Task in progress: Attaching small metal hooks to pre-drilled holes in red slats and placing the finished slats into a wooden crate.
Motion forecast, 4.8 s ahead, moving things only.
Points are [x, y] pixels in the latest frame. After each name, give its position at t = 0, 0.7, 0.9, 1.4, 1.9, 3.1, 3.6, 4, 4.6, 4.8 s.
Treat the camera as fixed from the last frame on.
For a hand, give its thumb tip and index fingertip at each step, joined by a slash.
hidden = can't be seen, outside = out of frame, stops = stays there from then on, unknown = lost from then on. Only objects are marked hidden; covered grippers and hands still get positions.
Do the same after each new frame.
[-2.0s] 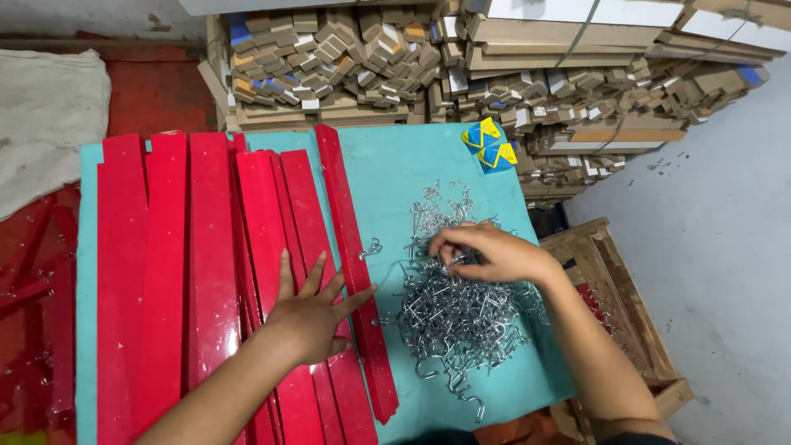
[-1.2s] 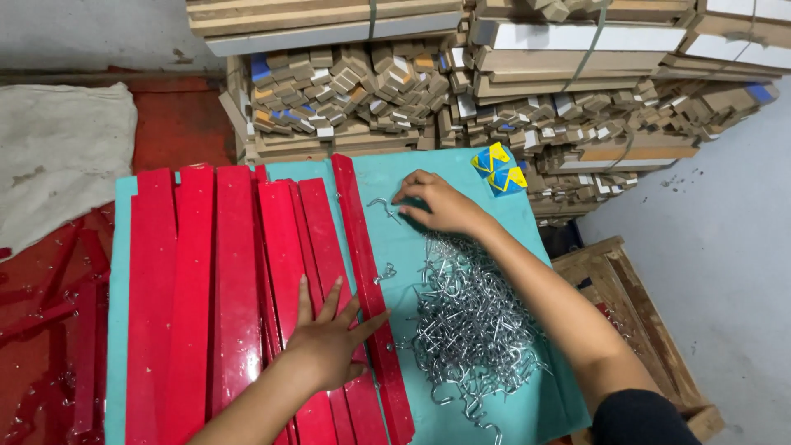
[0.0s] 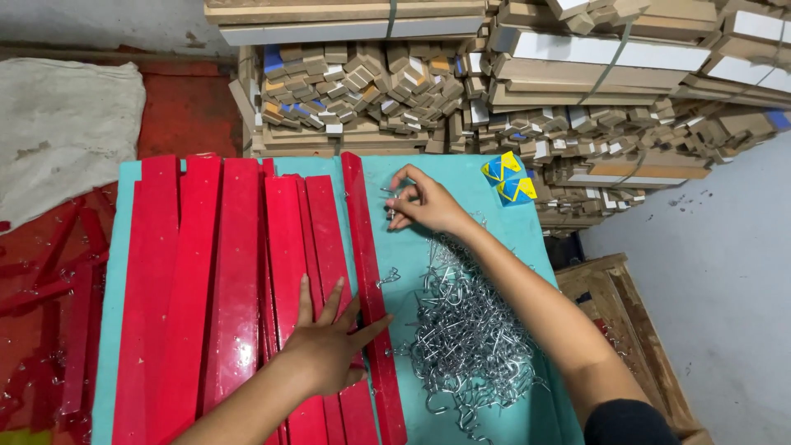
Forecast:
red slat: [372, 297] [372, 300] [372, 300] [370, 304] [376, 320] stops
small metal hook: [389, 204] [377, 218] [382, 215] [372, 223] [375, 229] stops
small metal hook: hidden hidden hidden hidden hidden [411, 247] [409, 258] [421, 258] [424, 219] [429, 218]
right hand: [388, 205]/[393, 191] [382, 217]/[380, 211] [377, 222]/[376, 216] [361, 229]/[367, 226] [467, 263]/[467, 251] [428, 241]/[417, 235] [418, 268]/[418, 258] [427, 263]/[426, 253] [432, 229]/[424, 215] [438, 227]/[431, 212]

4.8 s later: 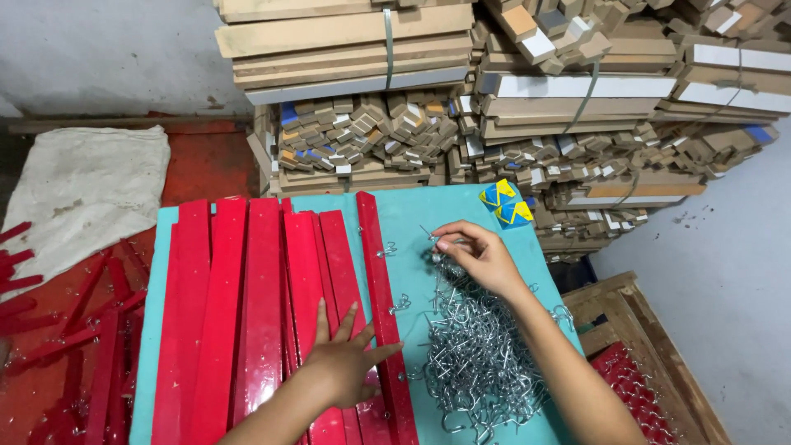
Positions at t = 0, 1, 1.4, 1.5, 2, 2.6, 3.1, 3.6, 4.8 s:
small metal hook: [433, 240] [412, 265] [396, 294] [394, 291] [390, 285] [387, 288] [405, 274] [388, 211] [365, 201]
small metal hook: hidden [420, 282] [403, 304] [401, 303] [393, 304] [385, 303] [384, 302] [386, 335] [383, 334]
left hand: [376, 395]/[398, 348] [395, 313]/[394, 277] [398, 315]/[388, 291] [400, 316]/[387, 288] [383, 303]/[382, 274] [376, 298]/[381, 262] [370, 298]/[383, 268] [382, 322]/[393, 311] [352, 331]/[387, 307]
right hand: [441, 247]/[434, 234] [419, 273]/[411, 265] [399, 292]/[391, 282] [397, 291]/[390, 282] [391, 286]/[384, 278] [397, 289]/[384, 288] [421, 270]/[414, 264] [396, 206]/[388, 209] [369, 193]/[370, 200]

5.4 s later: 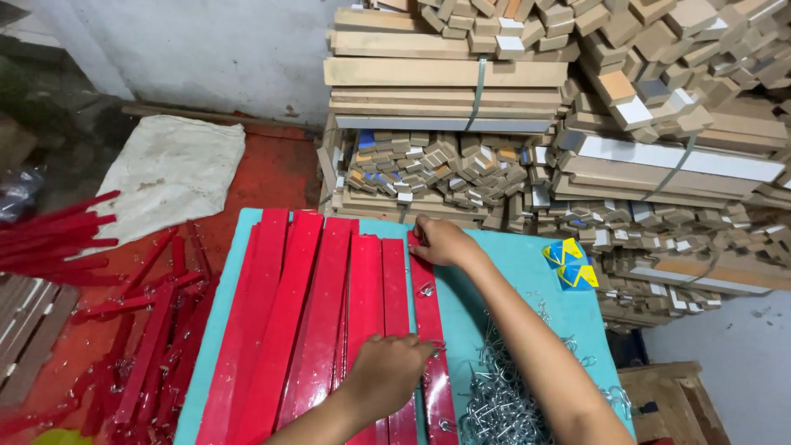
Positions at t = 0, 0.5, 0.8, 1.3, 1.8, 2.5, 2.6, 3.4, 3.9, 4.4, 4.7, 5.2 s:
red slat: [431, 346] [429, 346] [433, 370] [433, 370] [433, 370] [439, 373] [440, 374] [441, 367] [439, 367] [437, 367] [438, 368] [436, 360]
small metal hook: hidden hidden hidden [440, 357] [460, 353] outside outside outside outside outside outside outside
left hand: [397, 362]/[435, 345] [424, 364]/[431, 358] [425, 369]/[428, 364] [435, 353]/[439, 347] [448, 344]/[454, 309] [439, 398]/[447, 375] [444, 404]/[449, 373] [444, 433]/[448, 385] [437, 438]/[449, 389] [433, 436]/[442, 388] [433, 436]/[446, 387] [427, 412]/[453, 376]
right hand: [417, 248]/[424, 239] [419, 240]/[429, 241] [425, 257]/[432, 237] [450, 366]/[435, 348] [460, 351]/[456, 344] outside outside outside outside outside outside outside

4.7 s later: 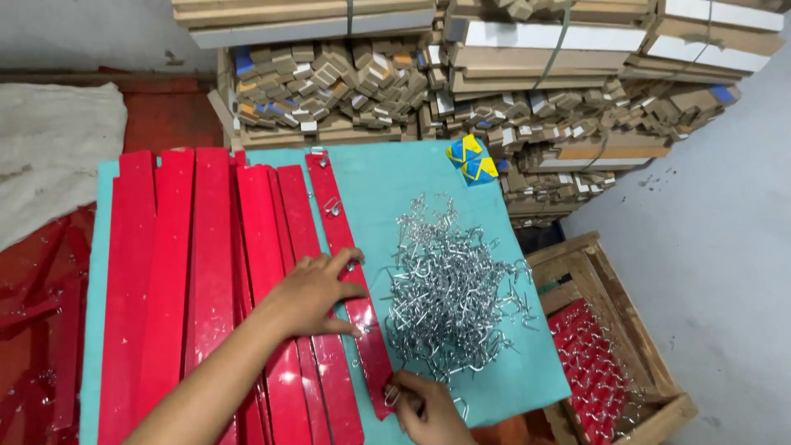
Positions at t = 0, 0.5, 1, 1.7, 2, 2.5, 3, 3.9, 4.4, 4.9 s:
red slat: [352, 282] [349, 275] [356, 278] [396, 247] [521, 279] [603, 291] [550, 301] [556, 304] [554, 304] [570, 297]
small metal hook: [331, 206] [331, 206] [343, 201] [412, 159] [559, 203] [641, 269] [569, 289] [579, 293] [577, 293] hidden
small metal hook: [320, 157] [320, 157] [330, 158] [408, 111] [570, 171] [662, 255] [582, 281] [592, 286] [590, 287] hidden
small metal hook: [391, 396] [386, 393] [402, 389] [416, 398] [465, 395] [544, 333] [510, 328] [514, 328] [512, 328] hidden
left hand: [355, 341]/[364, 297] [347, 323]/[367, 286] [342, 250]/[343, 230] [425, 309]/[399, 257] [515, 295]/[516, 277] [595, 296]/[584, 290] [546, 302]/[532, 297] [536, 310]/[529, 307] [531, 310]/[524, 308] [561, 291]/[558, 282]
right hand: [393, 392]/[384, 403] [378, 396]/[397, 371] [370, 407]/[398, 384] [384, 411]/[404, 387] [495, 432]/[501, 390] [616, 350]/[614, 348] [578, 318]/[578, 307] [581, 309]/[584, 309] [579, 312]/[580, 309] [576, 312]/[582, 299]

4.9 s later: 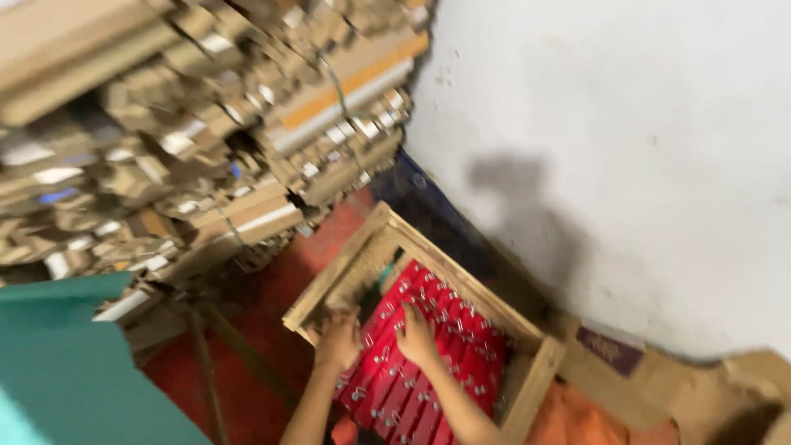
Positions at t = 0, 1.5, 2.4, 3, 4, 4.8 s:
right hand: [397, 329]/[402, 303] outside outside outside outside outside

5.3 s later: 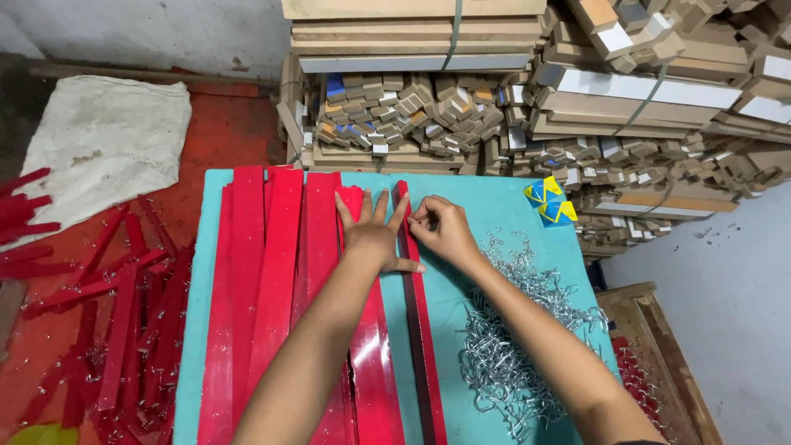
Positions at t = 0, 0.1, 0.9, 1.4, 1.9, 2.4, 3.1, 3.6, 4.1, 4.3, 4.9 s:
right hand: [409, 222]/[416, 219] [406, 221]/[415, 221] [410, 226]/[413, 214] [409, 225]/[415, 220] [410, 221]/[414, 219] [408, 221]/[415, 220] [414, 223]/[409, 209] [415, 224]/[408, 210] [407, 220]/[414, 220] [414, 223]/[409, 215] [440, 208]/[443, 220]

